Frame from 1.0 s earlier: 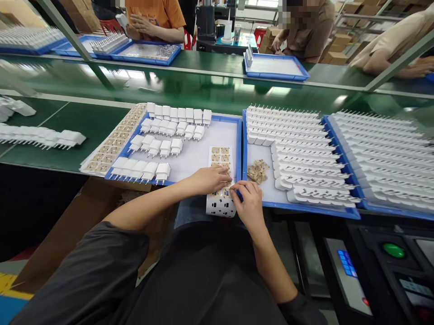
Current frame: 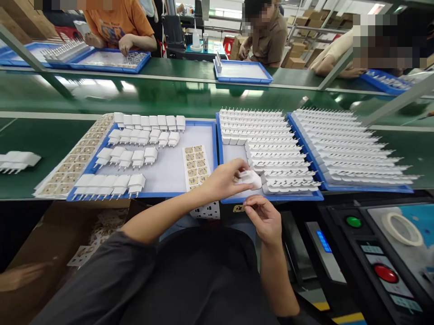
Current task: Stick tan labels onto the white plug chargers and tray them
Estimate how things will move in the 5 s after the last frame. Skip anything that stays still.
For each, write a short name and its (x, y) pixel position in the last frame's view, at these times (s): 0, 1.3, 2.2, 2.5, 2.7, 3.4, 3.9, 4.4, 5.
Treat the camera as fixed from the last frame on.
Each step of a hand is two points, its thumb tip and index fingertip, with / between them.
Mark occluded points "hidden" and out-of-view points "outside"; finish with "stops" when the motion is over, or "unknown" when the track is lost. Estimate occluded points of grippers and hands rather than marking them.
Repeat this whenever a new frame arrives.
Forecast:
white plug charger: (250, 180) (206, 199) (203, 199) (202, 199) (201, 199) (201, 194) (201, 198) (189, 187) (158, 155)
tan label: (239, 209) (211, 202) (207, 201) (205, 202) (203, 203) (206, 205) (205, 202) (232, 176) (231, 177)
left hand: (250, 187)/(248, 174) (207, 210)/(205, 194) (208, 209)/(204, 195) (208, 209)/(204, 195) (207, 210)/(203, 197) (208, 207)/(203, 202) (207, 211)/(200, 197) (195, 193)/(190, 182) (166, 151)/(159, 151)
right hand: (247, 206)/(246, 206) (220, 196)/(219, 196) (213, 197)/(216, 196) (212, 197)/(213, 197) (211, 195)/(213, 192) (210, 197)/(210, 195) (212, 200)/(208, 189) (236, 179)/(236, 174) (237, 180)/(235, 176)

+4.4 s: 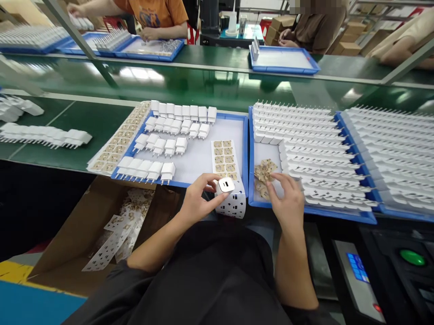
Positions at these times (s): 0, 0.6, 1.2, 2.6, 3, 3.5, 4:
label backing sheet: (227, 174) (227, 174) (232, 187) (230, 172) stops
white plug charger: (224, 186) (189, 146) stops
white plug charger: (287, 169) (287, 169) (287, 169) (305, 176) (320, 197) (258, 202) (258, 210)
tan label: hidden hidden (236, 192) (263, 207) (262, 213) (240, 217) (248, 205)
left hand: (225, 192)/(221, 179) (195, 143)/(188, 143) (225, 182)/(230, 175) (292, 177)/(298, 168) (268, 183)/(260, 164) (242, 206)/(244, 187) (242, 209)/(245, 193)
right hand: (269, 183)/(270, 177) (269, 183)/(266, 179) (240, 205)/(234, 201) (269, 211)/(268, 211) (270, 212)/(272, 213) (250, 210)/(250, 213) (258, 201)/(258, 201)

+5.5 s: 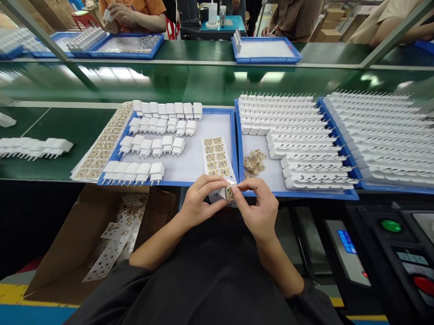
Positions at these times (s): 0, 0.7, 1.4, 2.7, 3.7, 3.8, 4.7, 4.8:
white plug charger: (229, 191) (227, 184) (227, 187) (203, 109) (219, 114) (218, 113) (209, 107) (207, 107)
tan label: (230, 193) (229, 194) (229, 194) (266, 173) (271, 177) stops
left hand: (229, 197)/(230, 185) (230, 194)/(225, 189) (232, 197)/(225, 189) (210, 108)/(205, 99) (223, 124)/(225, 115) (223, 122)/(226, 115) (212, 106)/(203, 105) (210, 106)/(202, 105)
right hand: (235, 187)/(238, 188) (234, 187)/(235, 183) (235, 187)/(233, 183) (262, 172)/(259, 168) (237, 185)/(231, 179) stops

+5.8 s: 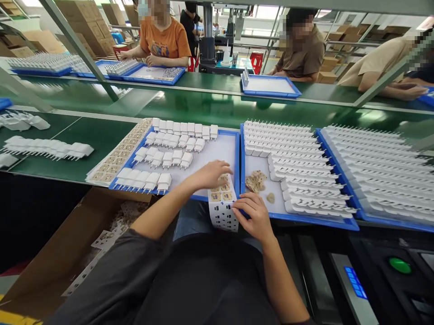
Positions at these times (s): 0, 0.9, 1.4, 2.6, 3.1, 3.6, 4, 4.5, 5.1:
label backing sheet: (222, 198) (217, 196) (220, 180) stops
white plug charger: (275, 175) (275, 175) (275, 175) (234, 200) stops
tan label: (228, 196) (225, 197) (246, 206) (234, 211) (236, 206) (236, 205) (234, 205) (232, 202) (233, 207)
left hand: (227, 178)/(232, 172) (225, 193)/(230, 187) (262, 180)/(263, 167) (232, 208)/(239, 192) (236, 215)/(238, 194) (236, 215)/(239, 195) (237, 216)/(240, 196) (235, 214)/(233, 196) (237, 214)/(236, 203)
right hand: (235, 206)/(232, 206) (230, 199)/(227, 200) (255, 206)/(252, 205) (242, 206)/(242, 207) (245, 201)/(244, 201) (243, 201)/(242, 200) (240, 202)/(242, 203) (239, 201)/(239, 195) (237, 202)/(238, 202)

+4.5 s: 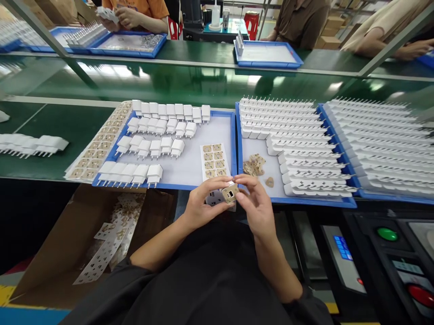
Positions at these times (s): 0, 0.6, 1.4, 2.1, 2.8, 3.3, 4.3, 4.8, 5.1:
label backing sheet: (216, 169) (216, 169) (216, 169) (216, 169) (212, 179) (215, 177) (219, 170) stops
white plug charger: (229, 190) (229, 191) (205, 177) (164, 165) (166, 172) stops
white plug charger: (272, 151) (272, 151) (272, 151) (272, 151) (272, 151) (272, 151) (275, 153) (238, 191) (233, 193)
tan label: (230, 193) (231, 198) (257, 172) (256, 172) hidden hidden hidden hidden hidden
tan label: hidden hidden hidden hidden (215, 186) (219, 195) (257, 191) (240, 215) (237, 217)
left hand: (233, 204)/(231, 186) (236, 204)/(234, 195) (209, 180)/(205, 168) (174, 167)/(168, 167) (211, 188)/(215, 180) (209, 181)/(215, 175) (275, 161)/(271, 151) (234, 200)/(237, 183) (234, 203)/(237, 183)
right hand: (238, 191)/(237, 184) (235, 192)/(236, 192) (262, 178)/(261, 173) (263, 174)/(261, 170) (220, 189)/(219, 184) (228, 187)/(226, 190) (267, 191)/(264, 192) (249, 209)/(248, 210) (245, 207)/(244, 208)

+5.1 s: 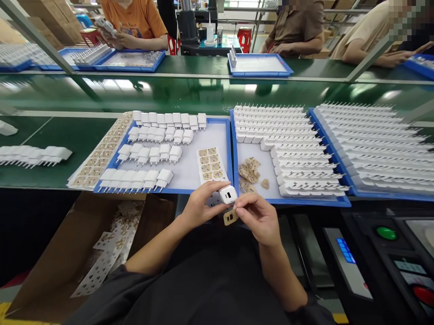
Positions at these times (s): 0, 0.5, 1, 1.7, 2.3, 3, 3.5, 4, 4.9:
label backing sheet: (213, 172) (213, 172) (213, 172) (213, 172) (213, 172) (213, 172) (213, 172) (213, 172) (212, 192)
white plug charger: (227, 194) (229, 199) (228, 200) (226, 198) (227, 195) (226, 198) (201, 156) (198, 136) (198, 136)
tan label: (231, 217) (233, 202) (231, 201) (229, 201) (229, 204) (225, 202) (252, 176) (248, 178) hidden
left hand: (229, 204)/(231, 184) (229, 207)/(235, 190) (229, 208)/(234, 192) (229, 207)/(230, 191) (230, 205)/(232, 197) (227, 206)/(227, 190) (208, 160)/(204, 143) (204, 136)/(200, 128) (216, 182)/(221, 179)
right hand: (238, 206)/(237, 207) (241, 194)/(241, 195) (238, 196)/(238, 196) (236, 194)/(238, 186) (232, 196)/(232, 193) (233, 205)/(232, 207) (256, 177)/(255, 170) (253, 180)/(251, 175) (225, 189)/(223, 183)

